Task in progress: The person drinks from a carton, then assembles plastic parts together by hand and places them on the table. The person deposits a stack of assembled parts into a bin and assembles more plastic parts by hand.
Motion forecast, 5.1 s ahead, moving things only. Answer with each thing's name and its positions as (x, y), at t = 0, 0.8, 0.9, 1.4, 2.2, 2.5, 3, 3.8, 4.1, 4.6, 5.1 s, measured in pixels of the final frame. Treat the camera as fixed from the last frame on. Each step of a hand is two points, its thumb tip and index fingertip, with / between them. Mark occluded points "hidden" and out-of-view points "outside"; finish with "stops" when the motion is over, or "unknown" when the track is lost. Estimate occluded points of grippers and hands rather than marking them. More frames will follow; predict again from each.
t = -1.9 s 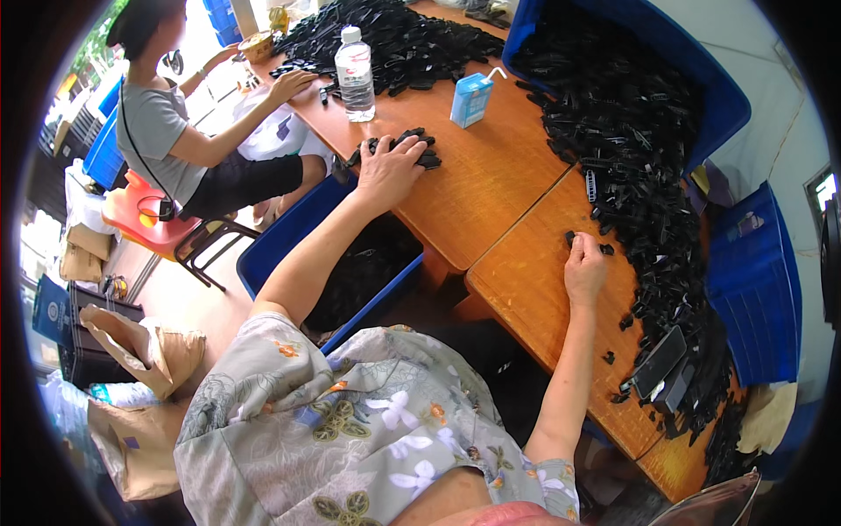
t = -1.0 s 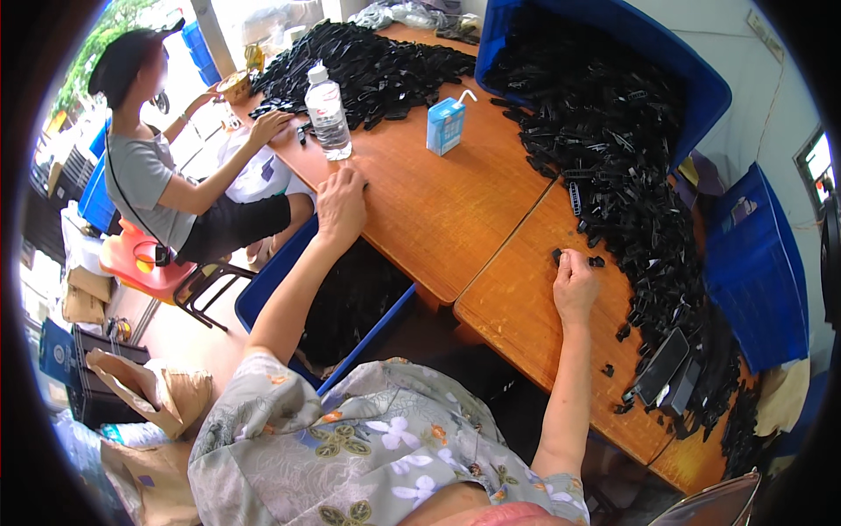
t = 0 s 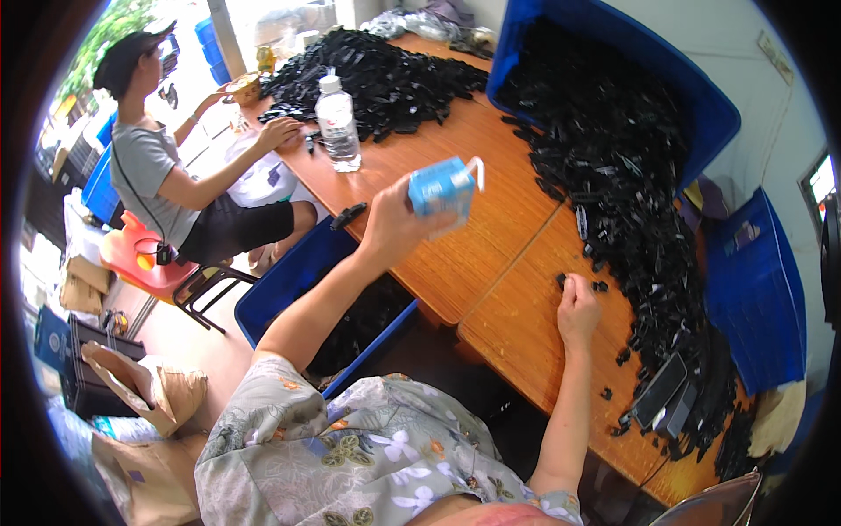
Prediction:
blue drink carton with straw: (442, 195) (332, 441) (311, 452) (288, 477) (294, 479) (301, 490) (326, 459) (412, 187) (435, 162) (438, 152) (438, 152)
left hand: (454, 215)/(441, 184) (365, 420)/(355, 362) (356, 437)/(340, 379) (335, 462)/(316, 410) (335, 462)/(321, 408) (342, 477)/(330, 425) (354, 453)/(353, 406) (421, 204)/(407, 181) (440, 172)/(432, 154) (490, 202)/(487, 178) (569, 135)/(544, 124)

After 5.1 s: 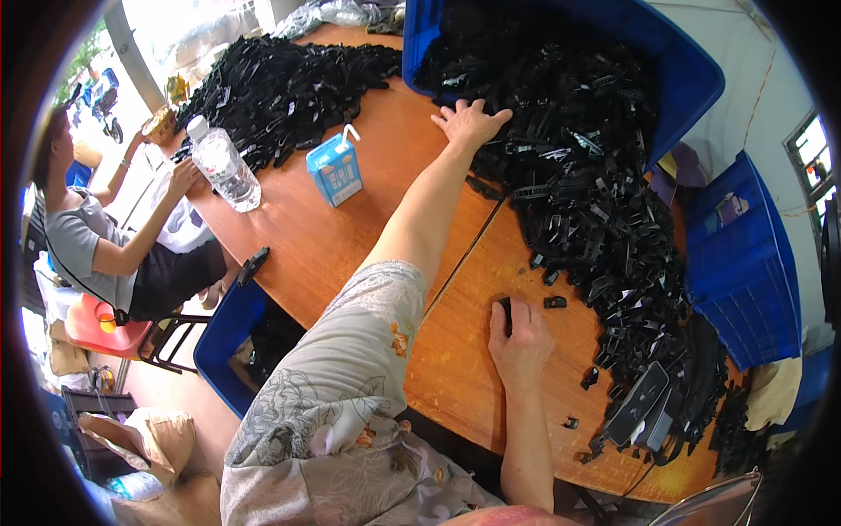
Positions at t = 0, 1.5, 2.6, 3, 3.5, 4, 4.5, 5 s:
black plastic clip: hidden (453, 332) (437, 357) stops
black plastic clip: hidden hidden hidden (463, 312) (453, 315) (461, 348) stops
small black plastic lever: hidden hidden (543, 293) (506, 305) (491, 312) hidden hidden hidden
left hand: (509, 111)/(480, 101) (438, 310)/(451, 292) (428, 268)/(442, 245) (454, 290)/(463, 275) (453, 300)/(467, 283) (457, 284)/(471, 267) (452, 270)/(460, 267) (440, 281)/(448, 276)
right hand: (498, 307)/(509, 307) (482, 314)/(489, 299) (553, 304)/(552, 282) (508, 305)/(513, 297) (483, 318)/(487, 308) (548, 290)/(554, 286) (534, 296)/(536, 288) (526, 294)/(532, 289)

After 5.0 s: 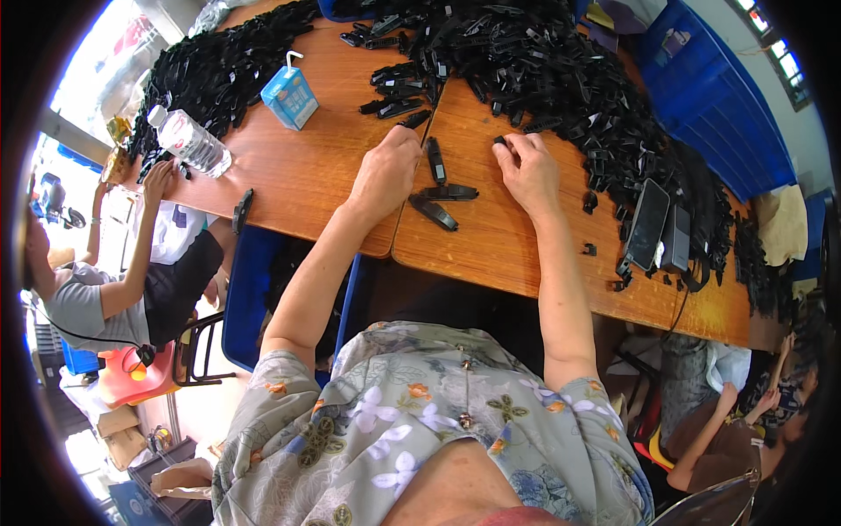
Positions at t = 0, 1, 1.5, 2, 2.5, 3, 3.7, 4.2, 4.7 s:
black plastic clip: (435, 159) (461, 155) (451, 181) stops
black plastic clip: hidden hidden (420, 117) (446, 135) (462, 146) (454, 148) (456, 172) stops
black plastic clip: hidden hidden hidden hidden hidden hidden (408, 117) (451, 143) (437, 135)
small black plastic lever: hidden hidden hidden hidden hidden hidden hidden (553, 144) (494, 162)
left hand: (414, 156)/(420, 149) (448, 165)/(457, 140) (415, 126)/(410, 115) (440, 142)/(442, 133) (448, 141)/(465, 132) (449, 154)/(462, 130) (394, 122)/(396, 105) (443, 146)/(448, 131) (446, 139)/(449, 120)
right hand: (499, 145)/(504, 141) (463, 169)/(466, 160) (579, 193)/(587, 196) (489, 145)/(493, 133) (492, 150)/(496, 138) (482, 162)/(483, 155) (475, 164)/(482, 164) (552, 171)/(554, 164) (501, 153)/(503, 153)

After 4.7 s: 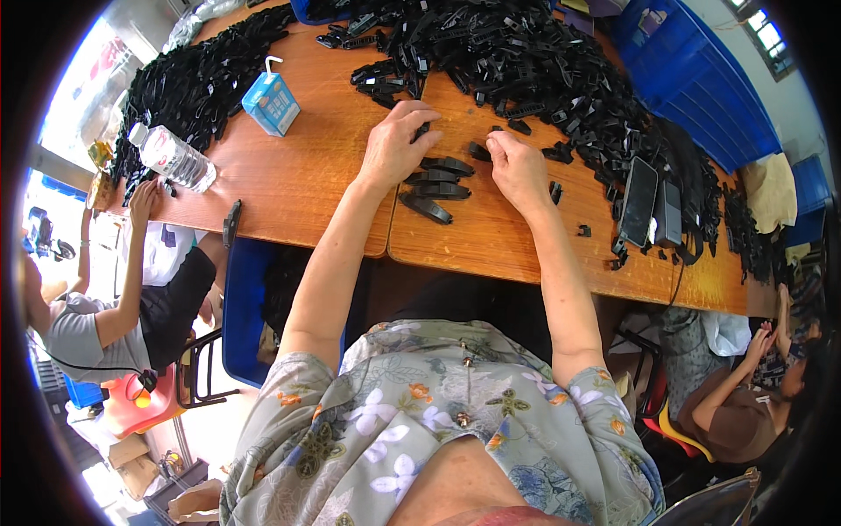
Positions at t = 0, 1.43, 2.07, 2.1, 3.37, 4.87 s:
black plastic clip: (420, 130) (303, 153) stops
black plastic clip: hidden hidden hidden hidden (432, 170) (420, 199)
small black plastic lever: hidden hidden (514, 176) (511, 177) (473, 175) hidden
left hand: (430, 133)/(431, 115) (433, 144)/(428, 113) (447, 180)/(444, 162) (436, 178)/(435, 165) (427, 176)/(433, 149) (424, 134)/(415, 125)
right hand: (486, 143)/(488, 142) (510, 155)/(515, 145) (510, 193)/(515, 189) (508, 193)/(515, 189) (472, 182)/(478, 176) (470, 162)/(473, 143)

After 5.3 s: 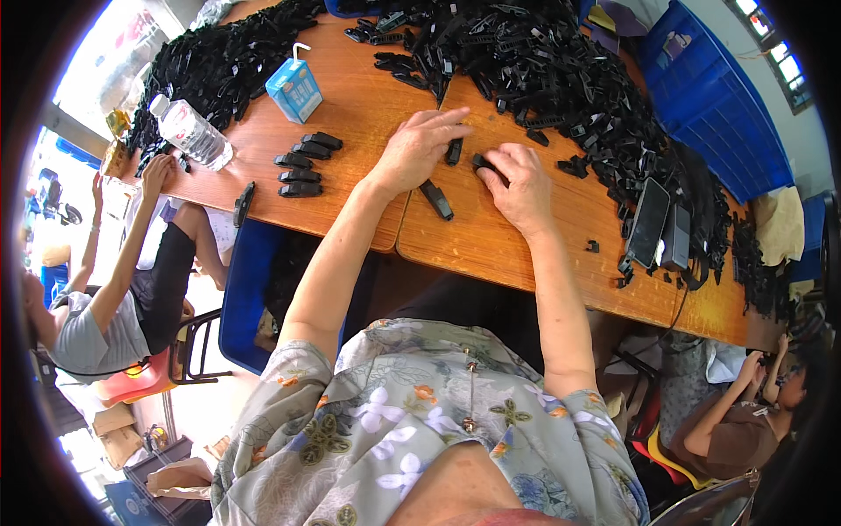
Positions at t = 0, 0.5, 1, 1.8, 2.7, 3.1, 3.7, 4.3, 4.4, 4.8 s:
black plastic clip: (455, 147) (459, 156) (469, 179) stops
black plastic clip: hidden hidden hidden (469, 131) (473, 145) (479, 160) stops
black plastic clip: hidden hidden hidden hidden hidden hidden (446, 109) (465, 132) stops
small black plastic lever: hidden hidden hidden hidden hidden (563, 161) (547, 154) (508, 149) (514, 149) (518, 149)
left hand: (447, 136)/(460, 128) (453, 159)/(465, 142) (449, 142)/(456, 122) (452, 136)/(458, 128) (469, 150)/(471, 139) (396, 97)/(402, 71) (439, 110)/(443, 96) (460, 132)/(467, 116) stops
right hand: (485, 169)/(492, 155) (485, 171)/(489, 163) (523, 143)/(527, 135) (510, 157)/(514, 152) (488, 161)/(493, 156) (563, 164)/(569, 164) (544, 160)/(546, 147) (513, 149)/(508, 138) (517, 145)/(512, 134) (517, 147)/(521, 141)

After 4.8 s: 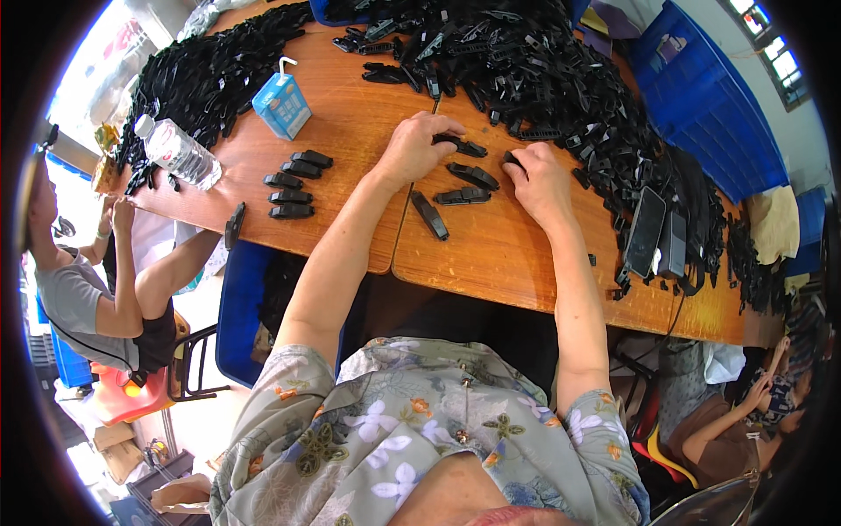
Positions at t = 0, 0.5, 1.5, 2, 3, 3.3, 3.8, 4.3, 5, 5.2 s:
black plastic clip: hidden hidden hidden hidden (482, 187) (468, 173) (473, 174) (479, 192) stops
black plastic clip: hidden hidden hidden hidden (429, 121) (429, 121) (429, 121) (429, 121) (468, 156) (466, 157)
small black plastic lever: hidden hidden (526, 162) (501, 180) (519, 169) (504, 183) hidden hidden hidden hidden
left hand: (453, 146)/(459, 129) (458, 148)/(466, 130) (382, 172)/(383, 150) (385, 95)/(394, 72) (475, 180)/(489, 169) (463, 176)/(473, 161) (467, 177)/(480, 157) (420, 119)/(411, 101) (455, 159)/(463, 146) (454, 158)/(459, 137)
right hand: (511, 159)/(515, 152) (474, 152)/(485, 150) (516, 169)/(522, 147) (493, 183)/(499, 173) (506, 173)/(514, 167) (490, 188)/(497, 176) (486, 182)/(491, 174) (564, 171)/(571, 171) (506, 168)/(510, 155) (505, 166)/(508, 155)

